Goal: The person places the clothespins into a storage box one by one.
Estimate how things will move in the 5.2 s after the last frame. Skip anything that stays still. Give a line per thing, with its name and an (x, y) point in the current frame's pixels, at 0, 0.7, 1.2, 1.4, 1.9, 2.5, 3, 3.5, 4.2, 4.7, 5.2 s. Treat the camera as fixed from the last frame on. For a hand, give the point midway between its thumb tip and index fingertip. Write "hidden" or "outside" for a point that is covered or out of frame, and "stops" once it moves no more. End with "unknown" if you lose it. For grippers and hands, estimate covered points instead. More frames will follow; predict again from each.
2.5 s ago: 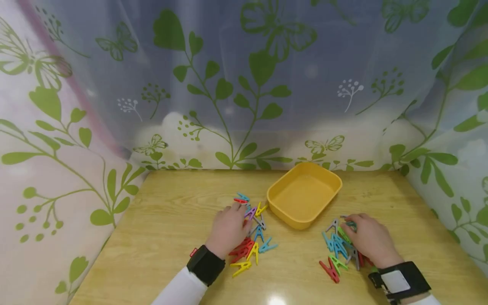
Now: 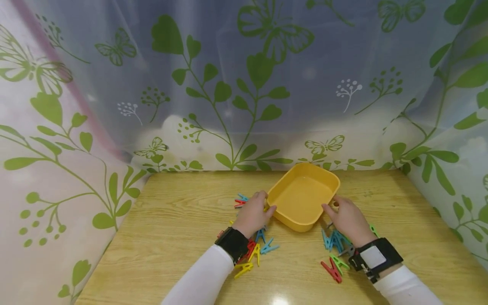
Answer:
yellow plastic storage box: (303, 197) (301, 198) (300, 201) (299, 202) (298, 205) (296, 208) (297, 211) (298, 214) (299, 217) stops
left hand: (271, 200) (271, 206) (272, 210) (272, 211) (273, 216) (272, 222) (272, 230) (271, 234) (272, 238) (272, 242) (271, 243)
right hand: (322, 200) (322, 201) (321, 201) (321, 201) (320, 201) (319, 202) (319, 205) (318, 206) (319, 209) stops

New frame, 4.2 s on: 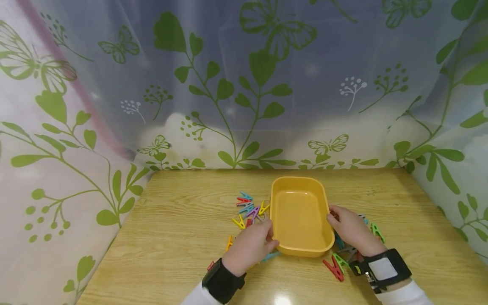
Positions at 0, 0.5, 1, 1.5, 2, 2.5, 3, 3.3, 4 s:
right hand: (322, 208) (322, 210) (321, 211) (321, 212) (321, 212) (321, 212) (322, 212) (321, 212) (337, 209)

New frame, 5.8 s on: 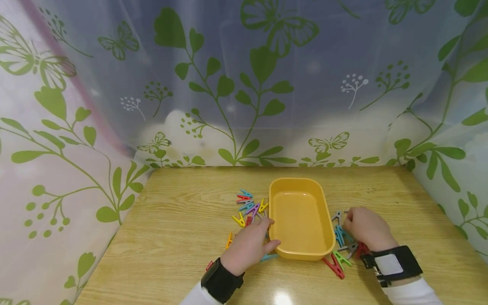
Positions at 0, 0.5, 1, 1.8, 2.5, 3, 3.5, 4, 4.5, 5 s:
green clothespin: (348, 233) (320, 217) (315, 228) (306, 247) stops
light blue clothespin: (340, 236) (340, 236) (340, 236) (340, 236) (340, 236) (340, 236) (342, 235) (344, 229) (336, 209) (302, 231)
right hand: (343, 220) (315, 214) (304, 235) (303, 239) (334, 208) (340, 225) (344, 232) (350, 228) (340, 211) (308, 230)

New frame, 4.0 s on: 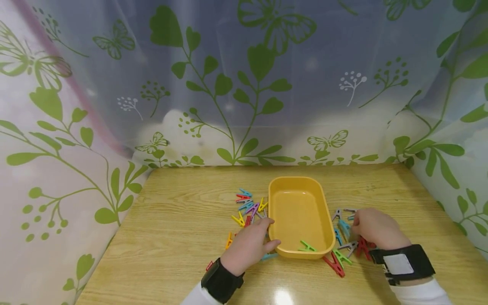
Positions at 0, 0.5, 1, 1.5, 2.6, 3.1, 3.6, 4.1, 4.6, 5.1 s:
light blue clothespin: (344, 227) (336, 207) (302, 230) (297, 243) (292, 243) stops
blue clothespin: (338, 236) (338, 236) (338, 236) (338, 236) (338, 236) (338, 236) (338, 236) (337, 233) (337, 232) (340, 215)
right hand: (350, 226) (339, 210) (308, 229) (303, 240) (304, 236) (328, 208) (335, 227) (335, 238) (339, 235) (343, 219)

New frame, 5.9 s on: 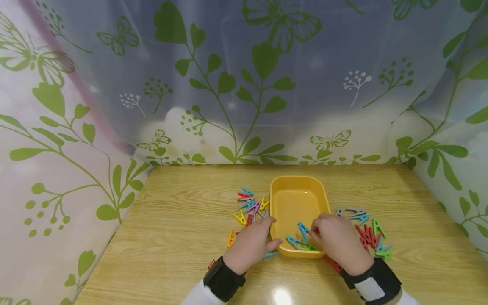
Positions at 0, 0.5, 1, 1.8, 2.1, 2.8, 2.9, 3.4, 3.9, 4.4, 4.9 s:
gray clothespin: (339, 213) (339, 213) (339, 213) (339, 213) (338, 215) (338, 214) (338, 215) (340, 201) (313, 210) (302, 233) (302, 238)
right hand: (309, 229) (307, 234) (306, 235) (336, 210) (338, 216) (339, 221) (341, 220) (343, 207) (319, 214) (308, 230) (309, 232)

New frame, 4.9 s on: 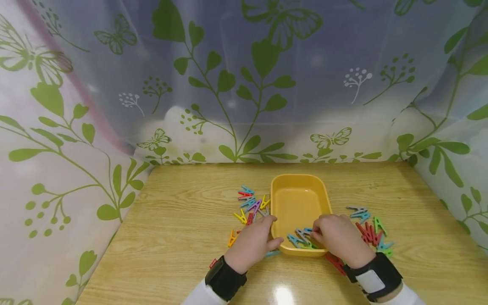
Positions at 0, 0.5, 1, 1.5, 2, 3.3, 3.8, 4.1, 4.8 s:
red clothespin: (336, 263) (336, 263) (336, 263) (336, 263) (336, 263) (338, 264) (344, 255) (349, 240) (307, 231)
right hand: (310, 231) (309, 231) (309, 226) (327, 215) (334, 235) (332, 251) (337, 243) (344, 228) (306, 220)

